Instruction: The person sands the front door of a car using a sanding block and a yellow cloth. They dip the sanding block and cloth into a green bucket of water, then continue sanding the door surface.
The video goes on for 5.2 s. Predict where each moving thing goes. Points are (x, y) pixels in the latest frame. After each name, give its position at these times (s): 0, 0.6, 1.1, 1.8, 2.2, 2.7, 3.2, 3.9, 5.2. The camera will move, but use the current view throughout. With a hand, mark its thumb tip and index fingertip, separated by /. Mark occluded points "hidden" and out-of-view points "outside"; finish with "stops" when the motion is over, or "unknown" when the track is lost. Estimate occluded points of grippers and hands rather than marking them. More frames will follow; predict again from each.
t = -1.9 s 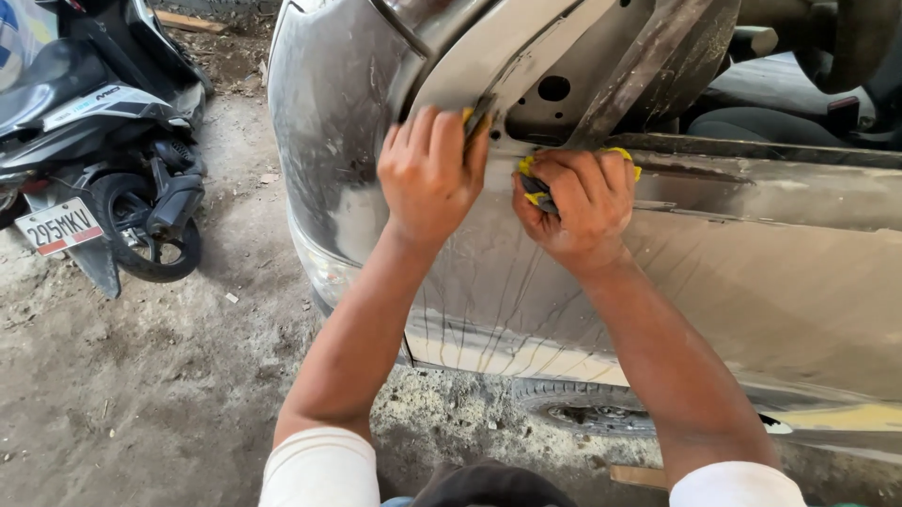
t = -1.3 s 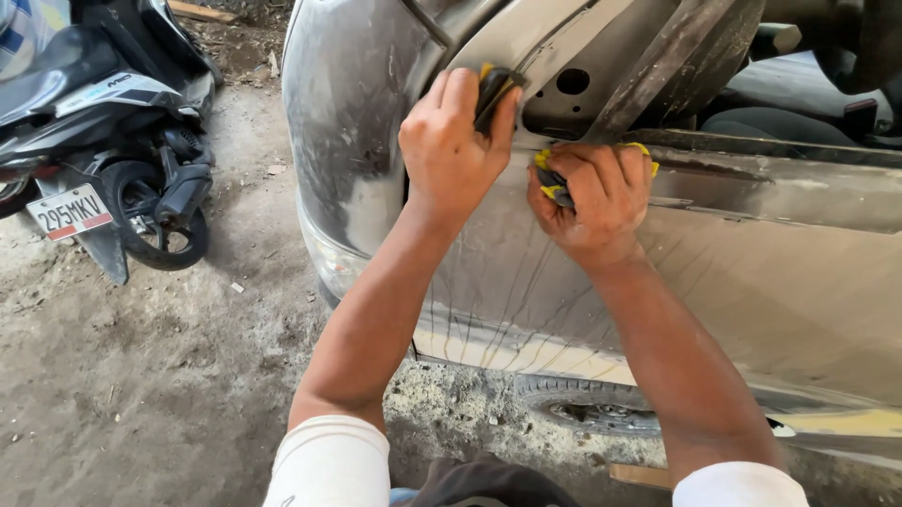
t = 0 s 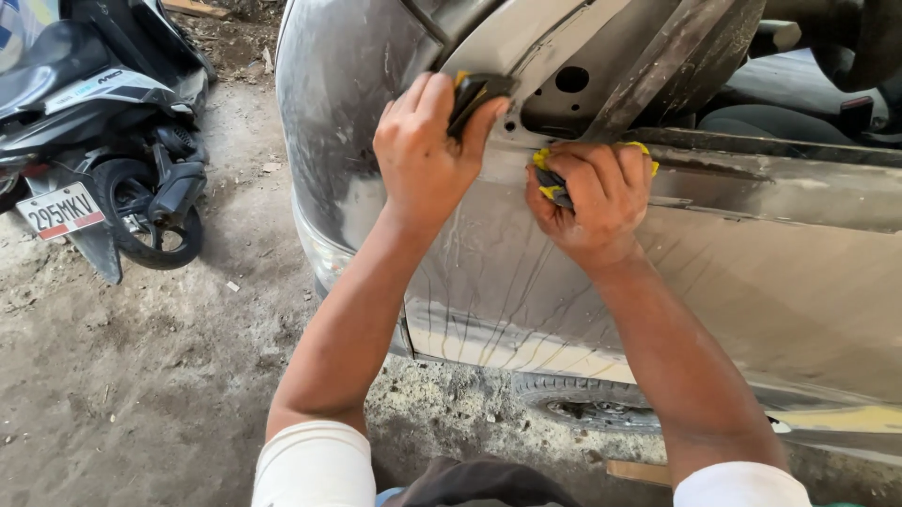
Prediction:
dark sanding block: (475, 99) (561, 6) (503, 13) (467, 125) (444, 143) (450, 152) (458, 152) (459, 165) (438, 182)
yellow and grey cloth: (557, 176) (558, 174) (557, 169) (562, 173) (559, 172) (557, 168) (556, 170) (555, 168) (538, 137)
left hand: (513, 84)/(471, 71) (578, 20)/outside (542, 31)/(497, 21) (488, 134)/(446, 149) (473, 138)/(434, 151) (476, 149)/(438, 157) (488, 151)/(449, 164) (484, 158)/(447, 170) (463, 175)/(422, 186)
right hand: (534, 164)/(553, 162) (532, 165)/(551, 159) (533, 164)/(551, 160) (536, 160)/(553, 159) (538, 157)/(553, 157) (535, 157)/(552, 157) (533, 157)/(551, 157) (533, 157)/(550, 156) (542, 162)/(550, 136)

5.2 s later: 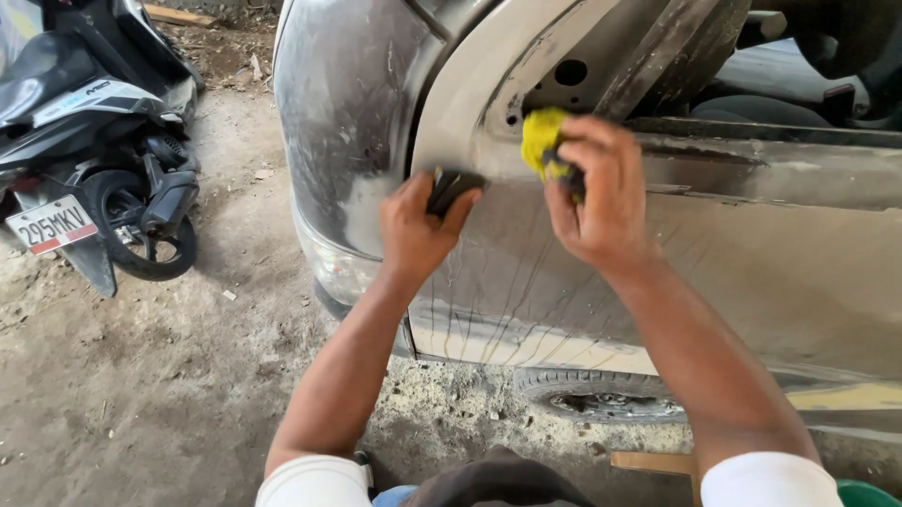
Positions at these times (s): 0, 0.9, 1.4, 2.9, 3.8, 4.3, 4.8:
dark sanding block: (451, 190) (403, 183) (478, 183) (548, 182) (544, 195) (543, 196) (532, 181)
yellow and grey cloth: (552, 146) (516, 112) (637, 190) (656, 185) (556, 281) stops
left hand: (476, 183)/(435, 194) (424, 178)/(412, 172) (470, 194)/(465, 170) (534, 202)/(550, 172) (545, 236)/(547, 214) (533, 242)/(540, 222) (520, 202)/(523, 184)
right hand: (556, 170)/(566, 145) (485, 142)/(512, 121) (602, 209)/(627, 206) (633, 189)/(663, 172) (561, 233)/(553, 204) (553, 230)/(549, 226) (541, 240)/(540, 203)

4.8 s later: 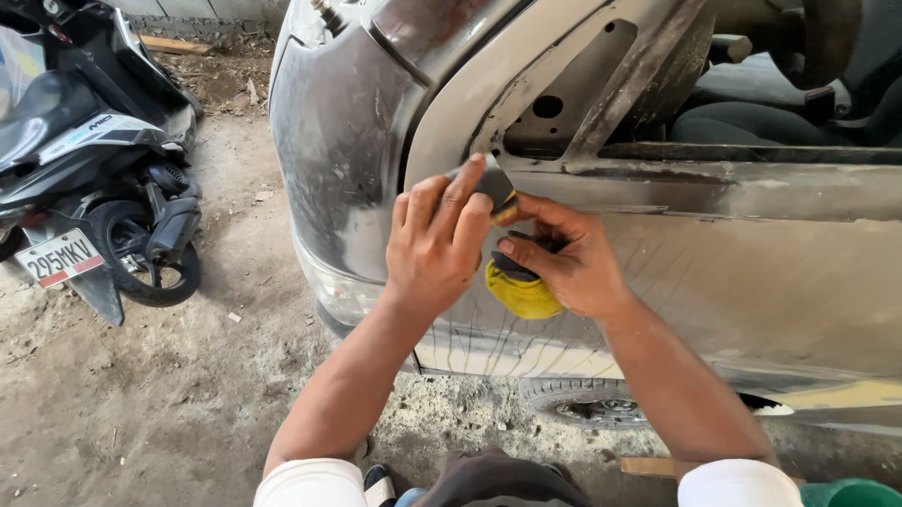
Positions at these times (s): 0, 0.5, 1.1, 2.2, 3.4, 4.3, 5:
dark sanding block: (489, 189) (487, 166) (487, 191) (498, 187) (487, 187) (478, 185) (475, 208)
yellow and grey cloth: (523, 279) (565, 245) (611, 186) stops
left hand: (480, 209)/(480, 192) (478, 187)/(484, 159) (474, 204)/(477, 176) (476, 204)/(482, 168) (475, 197)/(477, 170) (462, 197)/(475, 174) (472, 215)/(476, 204)
right hand: (507, 244)/(503, 208) (550, 214)/(556, 191) (628, 136)/(633, 132) (626, 135)/(629, 134) (625, 137)/(628, 137) (626, 136)/(631, 137) (632, 141)/(636, 135)

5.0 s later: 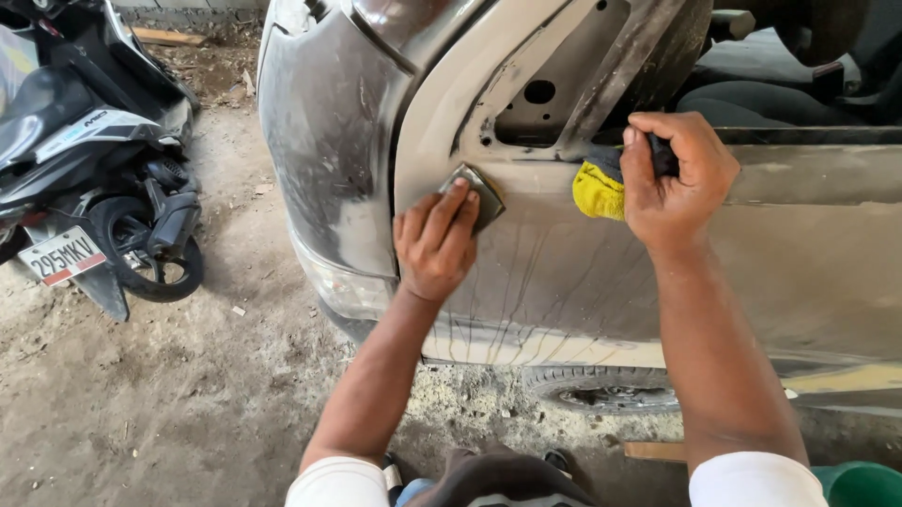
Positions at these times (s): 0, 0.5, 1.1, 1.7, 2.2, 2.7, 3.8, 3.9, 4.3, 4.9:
dark sanding block: (475, 199) (544, 211) (498, 197) (593, 195) (533, 207) (477, 209) (601, 213) (567, 218) (586, 217) (477, 196)
yellow and grey cloth: (610, 179) (613, 180) (656, 159) (654, 162) (656, 162) (651, 167) (648, 163) (653, 164) stops
left hand: (472, 206)/(475, 195) (529, 216)/(530, 207) (500, 208)/(507, 193) (555, 205)/(564, 190) (526, 213)/(535, 197) (491, 214)/(491, 207) (574, 227)/(585, 214) (554, 224)/(564, 205) (561, 221)/(567, 208) (479, 203)/(481, 191)
right hand: (636, 126)/(641, 120) (643, 126)/(649, 127) (682, 101)/(684, 112) (680, 108)/(684, 120) (679, 111)/(684, 127) (676, 116)/(681, 133) (672, 116)/(677, 130) (678, 117)/(683, 131) stops

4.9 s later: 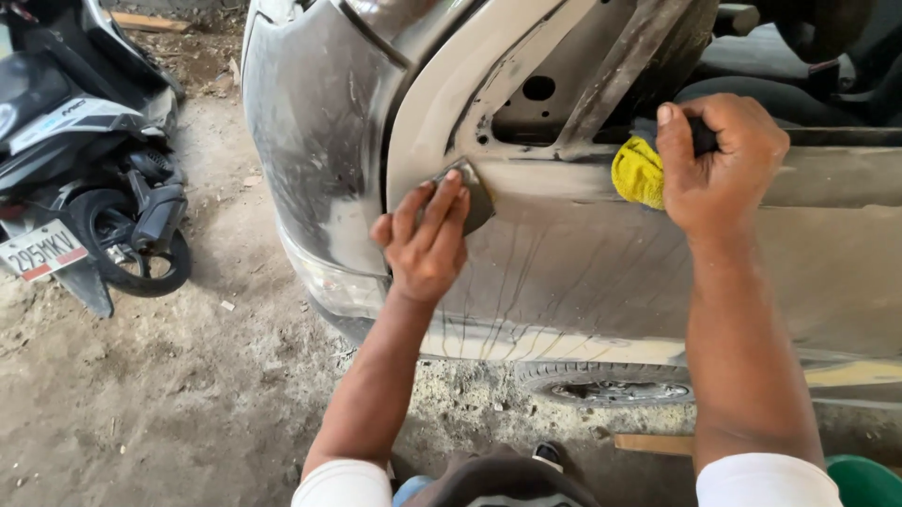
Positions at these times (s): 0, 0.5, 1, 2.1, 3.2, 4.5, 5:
dark sanding block: (465, 196) (493, 203) (487, 190) (468, 186) (415, 205) (430, 174) (431, 174)
yellow and grey cloth: (647, 163) (640, 164) (646, 161) (636, 164) (589, 200) (626, 144) (569, 180)
left hand: (468, 202)/(469, 191) (482, 202)/(482, 188) (487, 200)/(481, 187) (484, 209)/(480, 212) (425, 207)/(399, 172) (443, 175)/(412, 140) (456, 173)/(408, 138)
right hand: (669, 110)/(678, 128) (673, 111)/(678, 128) (671, 109)/(677, 130) (668, 116)/(672, 130) (585, 176)/(601, 181) (597, 137)/(645, 115) (555, 143)/(584, 138)

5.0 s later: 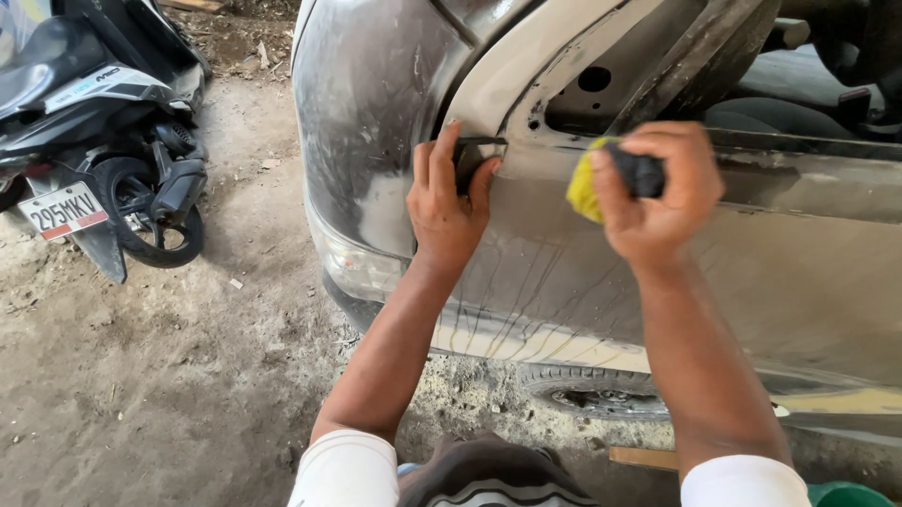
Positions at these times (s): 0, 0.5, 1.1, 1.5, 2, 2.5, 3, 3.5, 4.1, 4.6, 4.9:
dark sanding block: (475, 159) (479, 169) (482, 168) (489, 166) (482, 166) (487, 186) (478, 164) (480, 180) (468, 169) stops
yellow and grey cloth: (613, 177) (556, 156) stops
left hand: (499, 161)/(458, 121) (497, 173)/(472, 124) (499, 172)/(475, 122) (505, 162)/(476, 115) (502, 169)/(471, 121) (504, 172)/(469, 129) (495, 164)/(462, 121) (500, 176)/(469, 130) (490, 171)/(460, 127) (490, 173)/(462, 124) (489, 168)/(463, 120)
right hand: (603, 139)/(634, 137) (546, 140)/(558, 133) stops

